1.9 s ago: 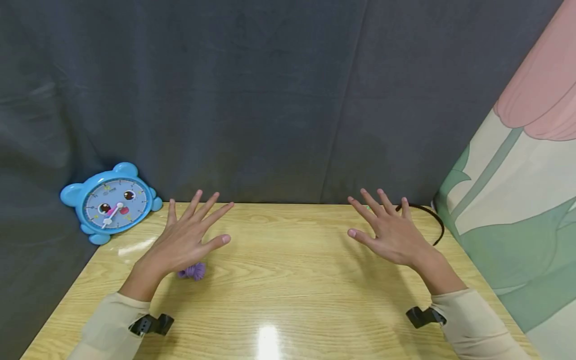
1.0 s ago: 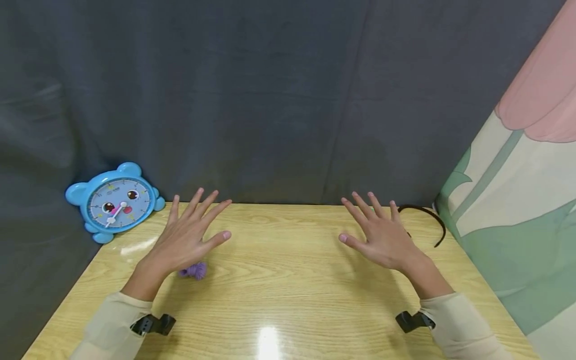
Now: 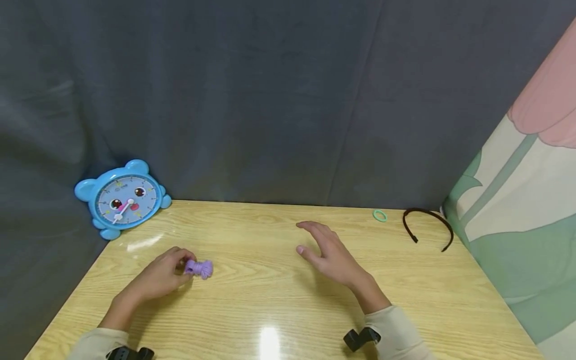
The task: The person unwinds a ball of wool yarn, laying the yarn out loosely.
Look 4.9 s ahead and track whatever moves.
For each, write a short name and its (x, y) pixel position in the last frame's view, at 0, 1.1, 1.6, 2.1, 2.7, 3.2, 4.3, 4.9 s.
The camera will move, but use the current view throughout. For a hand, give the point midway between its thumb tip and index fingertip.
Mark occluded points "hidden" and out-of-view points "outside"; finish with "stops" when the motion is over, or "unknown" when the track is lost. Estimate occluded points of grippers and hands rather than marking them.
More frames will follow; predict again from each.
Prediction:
small purple ball of yarn: (200, 268) (261, 245) (267, 251) (269, 248) (270, 249) (268, 248) (260, 243) (251, 237)
left hand: (201, 270) (260, 249) (266, 256) (271, 256) (267, 255) (266, 254) (256, 248) (247, 244)
right hand: (304, 236) (275, 252) (273, 254) (284, 249) (303, 249) (318, 251) (342, 242) (348, 240)

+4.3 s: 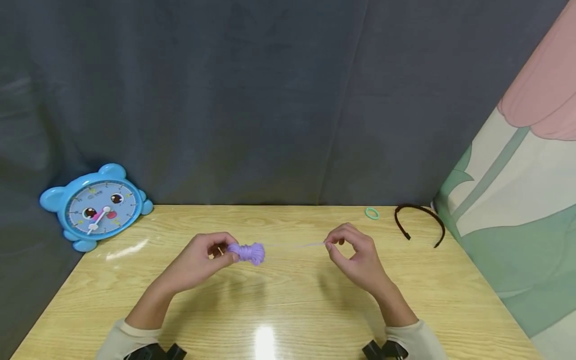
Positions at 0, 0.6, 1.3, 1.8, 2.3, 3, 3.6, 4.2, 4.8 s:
small purple ball of yarn: (248, 253) (237, 246) (228, 242) (228, 242) (219, 238) (216, 242) (209, 247) (198, 247) (195, 246)
left hand: (245, 256) (234, 252) (225, 247) (225, 247) (217, 243) (214, 245) (205, 250) (196, 248) (192, 247)
right hand: (334, 245) (341, 243) (354, 241) (374, 241) (389, 241) (412, 236) (431, 240) (444, 242) (459, 241)

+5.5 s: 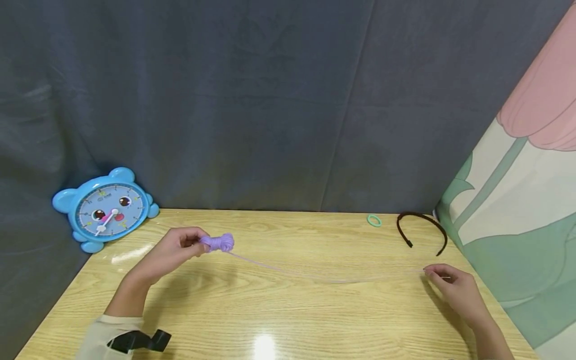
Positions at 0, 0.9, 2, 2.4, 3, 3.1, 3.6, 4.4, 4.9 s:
small purple ball of yarn: (218, 243) (226, 244) (231, 246) (232, 246) (234, 254) stops
left hand: (215, 247) (224, 250) (228, 252) stops
right hand: (432, 271) (357, 248) (256, 263) (252, 273) (287, 250) (291, 249) (301, 251) (314, 252) (329, 242)

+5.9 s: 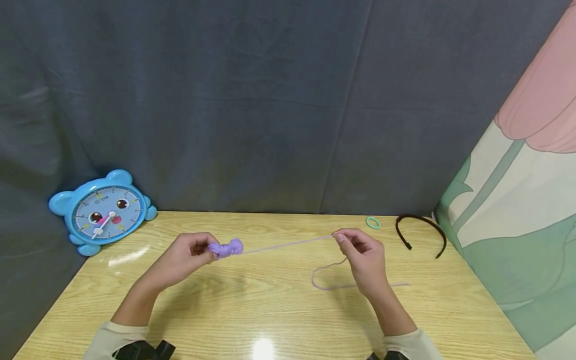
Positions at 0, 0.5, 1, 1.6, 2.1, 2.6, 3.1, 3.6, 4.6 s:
small purple ball of yarn: (226, 249) (221, 248) (221, 246) (218, 246) (218, 245) (211, 242) (208, 241) (194, 234) (218, 247)
left hand: (224, 255) (220, 252) (219, 252) (216, 250) (216, 251) (210, 246) (205, 245) (194, 238) (216, 252)
right hand: (343, 236) (358, 229) (369, 225) (392, 220) (409, 216) (423, 215) (441, 211) (444, 214) (422, 251)

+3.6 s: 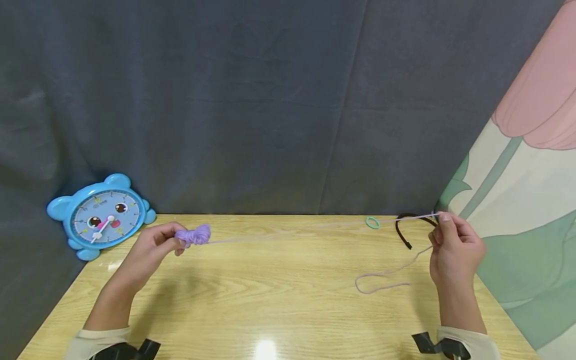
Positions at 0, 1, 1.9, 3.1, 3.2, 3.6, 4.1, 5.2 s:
small purple ball of yarn: (193, 236) (217, 249) (219, 248) (223, 249) (223, 249) (225, 251) (229, 254) (221, 244)
left hand: (194, 240) (215, 254) (216, 253) (221, 253) (221, 254) (225, 257) (227, 257) (220, 251)
right hand: (444, 213) (422, 250) (345, 236) (248, 273) (249, 277) (265, 276) (295, 250) (315, 239)

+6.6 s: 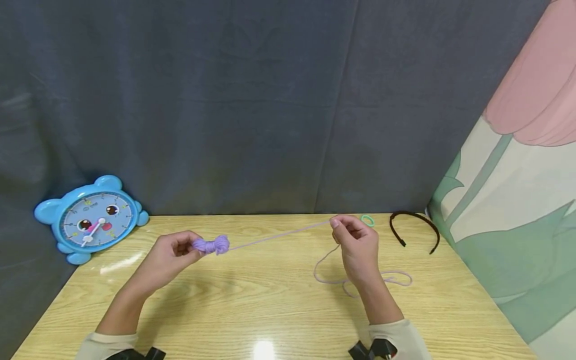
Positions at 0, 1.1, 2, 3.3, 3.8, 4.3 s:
small purple ball of yarn: (212, 246) (210, 243) (206, 243) (201, 242) (199, 239) (190, 233)
left hand: (211, 251) (209, 249) (206, 247) (201, 243) (198, 242) (188, 237)
right hand: (339, 222) (366, 226) (391, 219) (412, 216) (423, 214) (433, 213)

